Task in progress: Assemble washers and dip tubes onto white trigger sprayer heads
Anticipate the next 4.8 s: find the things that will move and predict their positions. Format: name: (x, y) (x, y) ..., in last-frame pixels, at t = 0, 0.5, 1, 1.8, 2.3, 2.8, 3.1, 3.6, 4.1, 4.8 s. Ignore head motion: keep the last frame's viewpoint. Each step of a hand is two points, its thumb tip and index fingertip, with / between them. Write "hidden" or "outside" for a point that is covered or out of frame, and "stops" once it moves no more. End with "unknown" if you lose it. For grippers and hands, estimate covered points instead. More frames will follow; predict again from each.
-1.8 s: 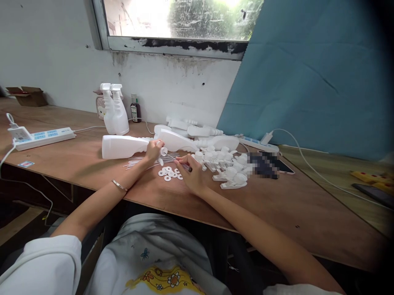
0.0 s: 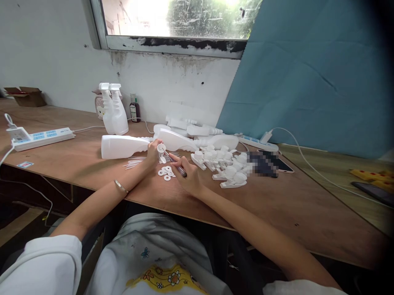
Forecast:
clear-handled screwdriver: (178, 166) (183, 163) (180, 164) (182, 164) (180, 162) (185, 158) (184, 159) (181, 162) (185, 159) (192, 162)
right hand: (173, 167)/(176, 170) (177, 160)/(182, 164) (175, 163)/(179, 168) (176, 161)/(181, 164) (176, 160)/(180, 165) (180, 156)/(187, 161) (179, 157)/(185, 161) (175, 161)/(181, 165) (180, 157)/(187, 160) (189, 153)/(190, 159)

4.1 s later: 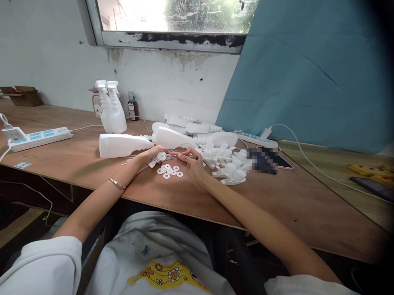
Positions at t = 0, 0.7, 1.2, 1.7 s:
white trigger sprayer head: (161, 152) (165, 152) (165, 143) (201, 160)
clear-handled screwdriver: (183, 157) (191, 160) (178, 165) hidden
right hand: (179, 155)/(186, 158) (187, 150)/(189, 157) (178, 167)/(180, 164) (178, 169)/(179, 169)

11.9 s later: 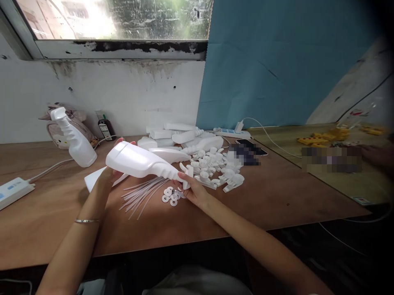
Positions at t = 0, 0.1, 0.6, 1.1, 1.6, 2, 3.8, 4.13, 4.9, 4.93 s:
white plastic spray bottle: (137, 161) (136, 164) (147, 162) (132, 157) (106, 138) (111, 145) hidden (136, 141) stops
white trigger sprayer head: (187, 178) (185, 185) (185, 184) (187, 190) (188, 188) (187, 188) (186, 192) (184, 183) (167, 184) (167, 185)
thin translucent dip tube: hidden hidden hidden (172, 175) (160, 156) (160, 159) (156, 164) (172, 138) (185, 138) (184, 139)
left hand: (118, 161)/(125, 138) (118, 159)/(128, 141) (129, 153)/(134, 152) (115, 148)/(118, 150) (91, 146)/(96, 144) (107, 149)/(99, 151) unknown

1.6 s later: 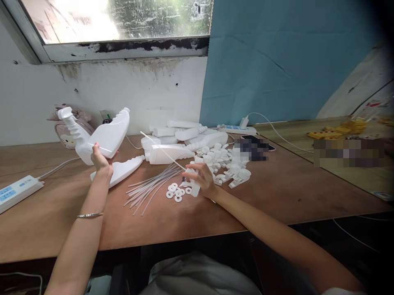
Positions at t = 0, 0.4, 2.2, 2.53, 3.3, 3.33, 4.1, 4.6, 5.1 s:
white plastic spray bottle: (111, 136) (115, 143) hidden (139, 138) stops
white trigger sprayer head: (193, 183) (191, 183) (191, 188) (188, 178) (171, 179) (171, 180) (170, 184) stops
thin translucent dip tube: (163, 152) (163, 155) (160, 160) (175, 132) (188, 132) (188, 133) (186, 136) (190, 137) (190, 138)
left hand: (97, 144)/(101, 142) (112, 147)/(104, 148) unknown
right hand: (183, 184)/(183, 175) (181, 185)/(180, 176) (184, 182)/(180, 177) (182, 179)/(181, 168) (174, 170)/(170, 171) (173, 170)/(169, 174) (174, 170)/(170, 175) (176, 169)/(173, 176) (179, 163)/(177, 171)

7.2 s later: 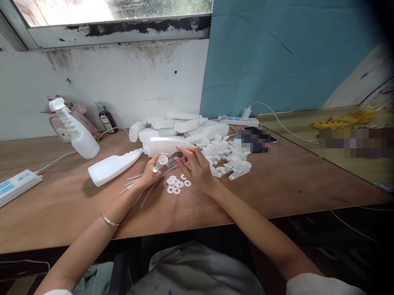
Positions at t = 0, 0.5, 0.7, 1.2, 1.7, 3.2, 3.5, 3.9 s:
clear-handled screwdriver: (183, 160) (184, 161) (182, 166) (177, 174) (180, 170) (185, 170) (189, 166) (189, 162)
right hand: (179, 159)/(176, 149) (180, 163)/(185, 160) (176, 167)/(182, 167) (172, 174)/(172, 172) (174, 168)/(176, 168) (177, 166)/(185, 174) (179, 161)/(187, 168) (179, 157)/(186, 163)

